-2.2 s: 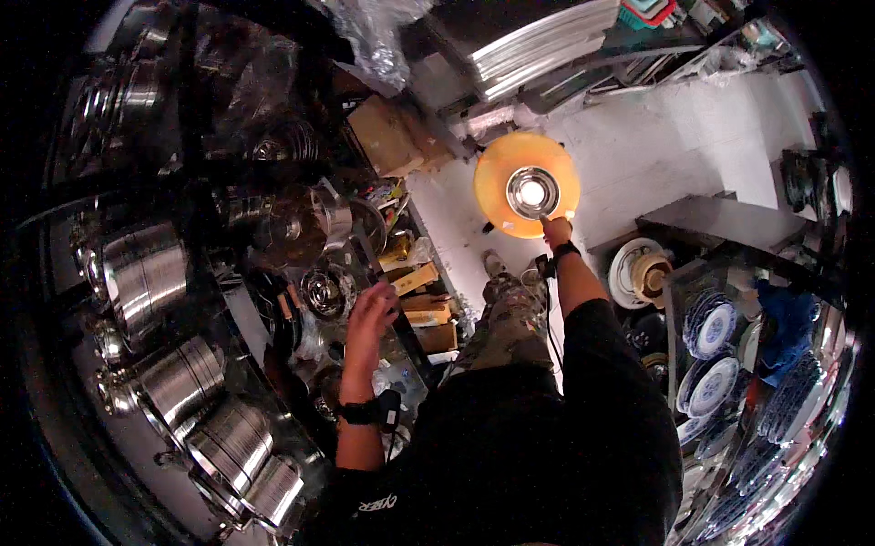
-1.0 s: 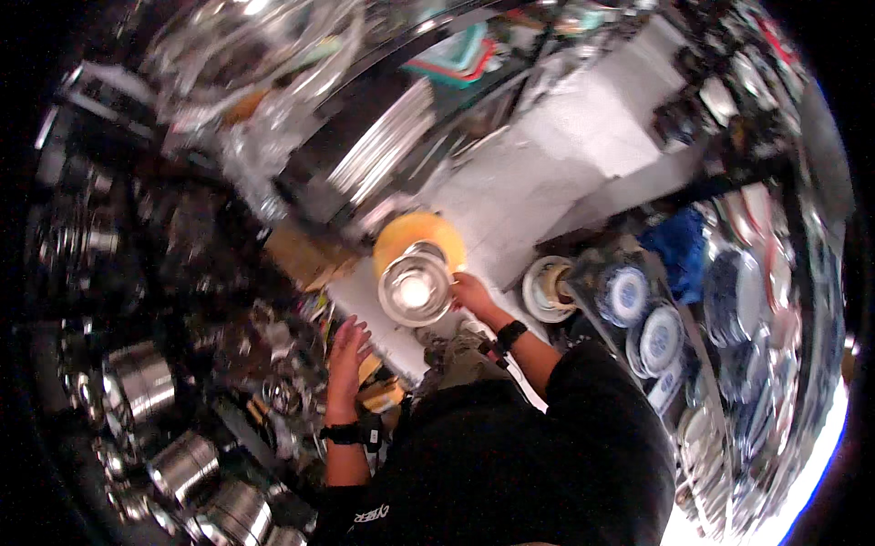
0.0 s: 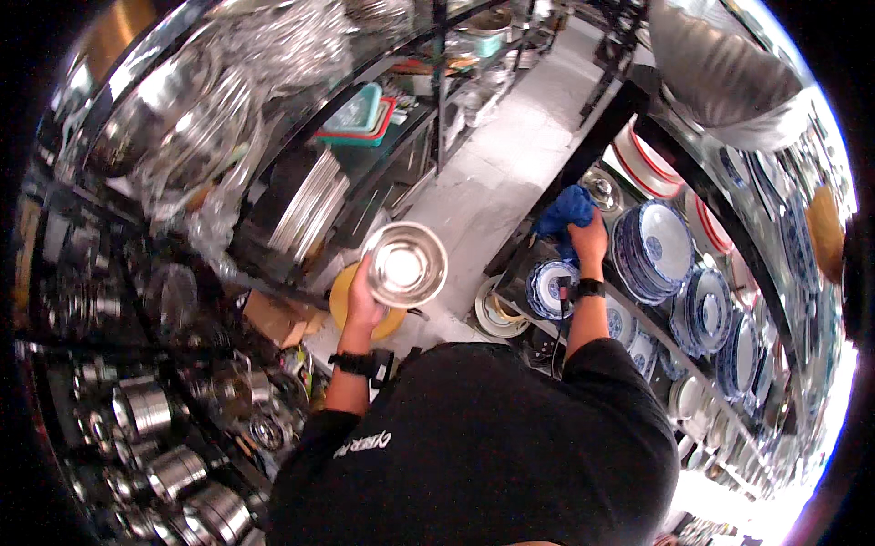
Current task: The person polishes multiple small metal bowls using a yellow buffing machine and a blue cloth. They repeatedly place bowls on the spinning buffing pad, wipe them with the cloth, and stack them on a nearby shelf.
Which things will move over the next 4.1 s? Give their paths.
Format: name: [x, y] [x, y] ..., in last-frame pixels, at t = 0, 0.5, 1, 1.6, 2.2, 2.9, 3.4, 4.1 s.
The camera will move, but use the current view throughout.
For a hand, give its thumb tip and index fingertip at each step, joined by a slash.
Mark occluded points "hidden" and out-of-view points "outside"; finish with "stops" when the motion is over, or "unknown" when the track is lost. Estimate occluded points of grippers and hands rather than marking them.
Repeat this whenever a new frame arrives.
small steel bowl: [405, 263] [376, 214] [260, 299] [207, 343] [276, 354] [256, 361] [302, 327] [361, 256]
blue cloth: [565, 213] [396, 242] [290, 321] [231, 403] [194, 366] [225, 332] [317, 403] [370, 293]
left hand: [365, 256]/[384, 248] [365, 240]/[359, 223] [251, 335]/[236, 322] [197, 415]/[182, 399] [222, 401]/[214, 374] [231, 408]/[220, 390] [261, 365]/[239, 351] [324, 279]/[333, 268]
right hand: [571, 226]/[591, 207] [405, 254]/[400, 208] [293, 313]/[262, 303] [243, 401]/[208, 399] [238, 384]/[204, 353] [243, 350]/[217, 323] [302, 370]/[275, 350] [372, 315]/[352, 284]

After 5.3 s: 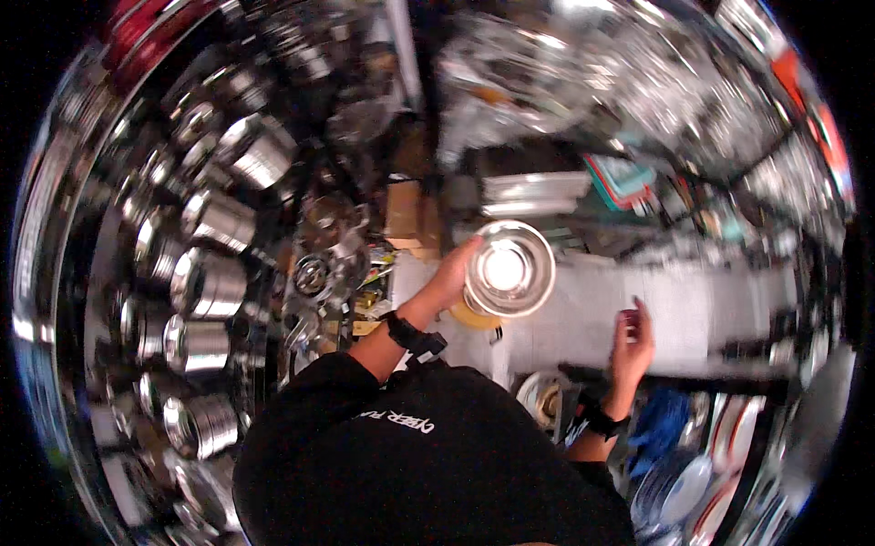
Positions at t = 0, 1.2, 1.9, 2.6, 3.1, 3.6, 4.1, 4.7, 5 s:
small steel bowl: [509, 269] [235, 140] stops
small steel bowl: [483, 293] [483, 293] [483, 293] [485, 293] [483, 293] [556, 331] [552, 348] [520, 337] [506, 316]
blue cloth: [660, 426] [660, 426] [660, 426] [660, 426] [660, 426] [662, 417] [657, 405] [655, 397] [552, 324]
left hand: [476, 235]/[497, 239] [274, 264]/[288, 250] [363, 281]/[371, 283] [362, 313]/[367, 313] [432, 289]/[434, 281] [527, 297]/[537, 301] [518, 313]/[528, 311] [481, 309]/[493, 308] [468, 283]/[482, 281]
right hand: [622, 317]/[635, 299] [280, 129]/[288, 122] [482, 313]/[485, 325] [485, 318]/[487, 324] [491, 317]/[490, 319] [646, 408]/[670, 408] [645, 411]/[678, 410] [648, 412]/[675, 408] [551, 347]/[577, 314]

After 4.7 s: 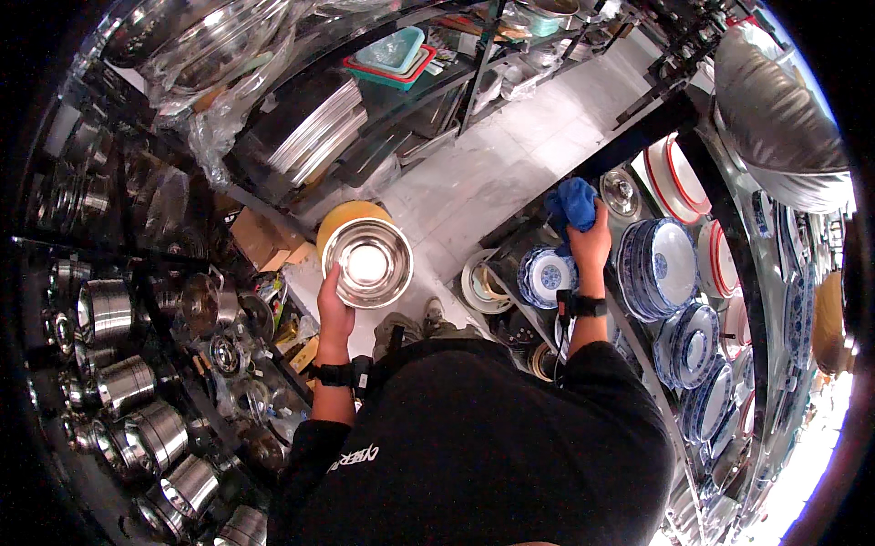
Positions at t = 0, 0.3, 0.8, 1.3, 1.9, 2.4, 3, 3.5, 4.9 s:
small steel bowl: [366, 262] [338, 254] [245, 270] [240, 274] [213, 290] [239, 269] [252, 317] [215, 275] [409, 229]
blue cloth: [573, 206] [402, 224] [290, 282] [284, 294] [260, 234] [300, 318] [246, 222] [314, 263] [611, 204]
left hand: [332, 266]/[346, 255] [300, 256]/[316, 242] [239, 284]/[242, 266] [228, 279]/[235, 256] [197, 292]/[205, 276] [218, 274]/[184, 263] [238, 319]/[203, 264] [222, 297]/[224, 290] [363, 201]/[378, 196]
right hand: [572, 225]/[596, 202] [408, 245]/[406, 198] [299, 298]/[275, 274] [293, 303]/[264, 284] [284, 246]/[258, 215] [273, 308]/[236, 270] [278, 280]/[258, 259] [330, 275]/[311, 248] [600, 232]/[625, 207]

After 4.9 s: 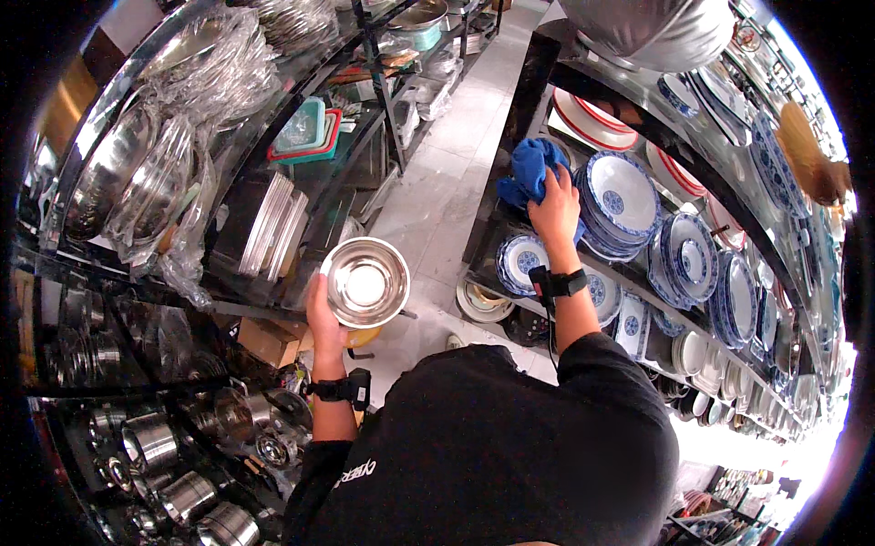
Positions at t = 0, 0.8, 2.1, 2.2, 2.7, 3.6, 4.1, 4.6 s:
small steel bowl: [365, 283] [296, 320] [134, 451] stops
small steel bowl: [347, 313] [347, 313] [347, 313] [347, 313] [347, 313] [350, 311] [330, 324] [380, 288]
blue cloth: [535, 172] [525, 190] stops
left hand: [319, 277]/[331, 267] [273, 329]/[279, 313] [227, 441]/[227, 428] [228, 431]/[230, 418] [282, 418]/[286, 412] [300, 417]/[304, 412] [308, 355]/[317, 346] [351, 297]/[361, 285]
right hand: [538, 202]/[548, 169] [340, 296]/[328, 278] [228, 369]/[224, 364] [278, 348]/[272, 344] [376, 318]/[388, 319] [372, 316]/[372, 320] [362, 321]/[360, 321] [511, 209]/[529, 173]

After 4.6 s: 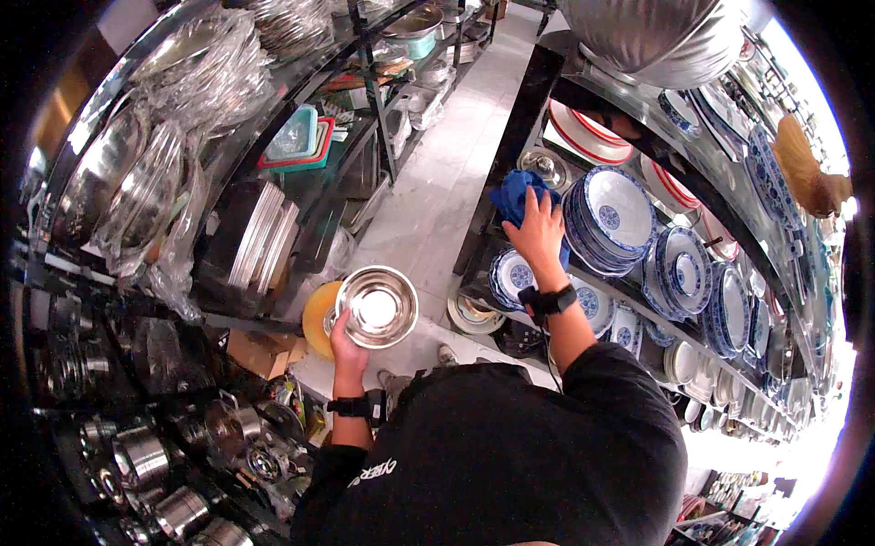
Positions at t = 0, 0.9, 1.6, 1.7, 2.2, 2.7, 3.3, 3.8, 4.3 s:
small steel bowl: [375, 306] hidden [234, 324] [232, 346] [286, 359] [229, 363] [297, 379] [244, 353] [274, 326]
blue cloth: [524, 199] [296, 295] [259, 362] [256, 348] [228, 331] [282, 357] [234, 360] [290, 347] [305, 363]
left hand: [344, 313]/[355, 300] [269, 316]/[272, 298] [219, 354]/[221, 333] [222, 356]/[220, 336] [246, 361]/[210, 337] [225, 386]/[221, 371] [253, 380]/[210, 362] [234, 379]/[226, 364] [248, 342]/[251, 323]
right hand: [508, 225]/[527, 189] [320, 341]/[298, 312] [287, 367]/[264, 372] [288, 353]/[263, 357] [275, 364]/[255, 337] [296, 359]/[275, 335] [278, 375]/[261, 370] [300, 351]/[288, 336] [323, 361]/[301, 354]

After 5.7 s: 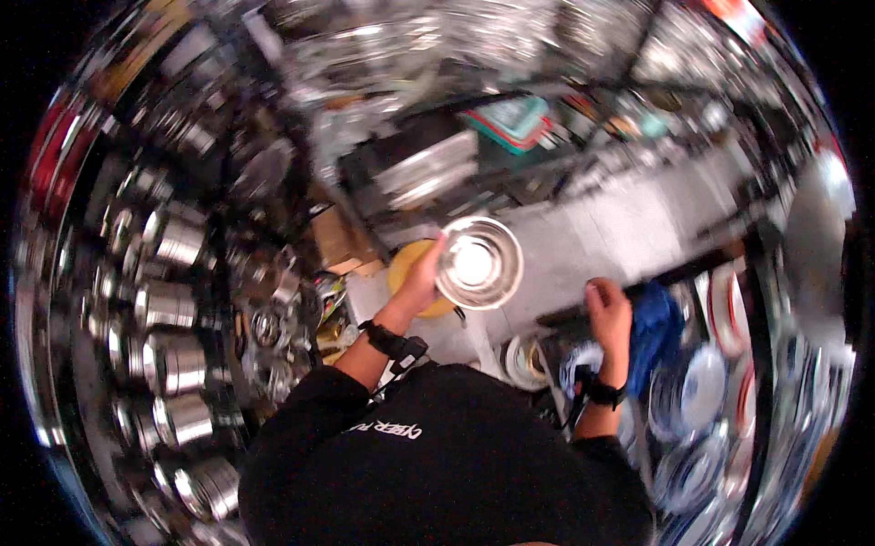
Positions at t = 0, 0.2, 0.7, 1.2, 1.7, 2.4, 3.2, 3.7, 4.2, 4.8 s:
small steel bowl: [477, 262] [430, 254] [220, 224] [163, 223] [159, 227] hidden hidden hidden hidden hidden
small steel bowl: [429, 284] [429, 284] [429, 284] [429, 284] [429, 284] [429, 284] [430, 296] [434, 292] [435, 287] [475, 291]
left hand: [436, 235]/[459, 239] [385, 243]/[408, 240] [252, 298]/[270, 285] [231, 318]/[245, 304] [268, 297]/[281, 290] [314, 333]/[322, 337] [325, 332]/[335, 334] [319, 341]/[328, 341] [407, 274]/[416, 273] [451, 271]/[468, 267]
right hand: [589, 290]/[593, 283] [472, 269]/[471, 244] [251, 213]/[244, 194] [173, 208]/[174, 199] [373, 265]/[378, 264] [445, 306]/[451, 313] [438, 315]/[444, 312] [441, 298]/[441, 303] [458, 299]/[458, 290] [629, 327]/[672, 326]

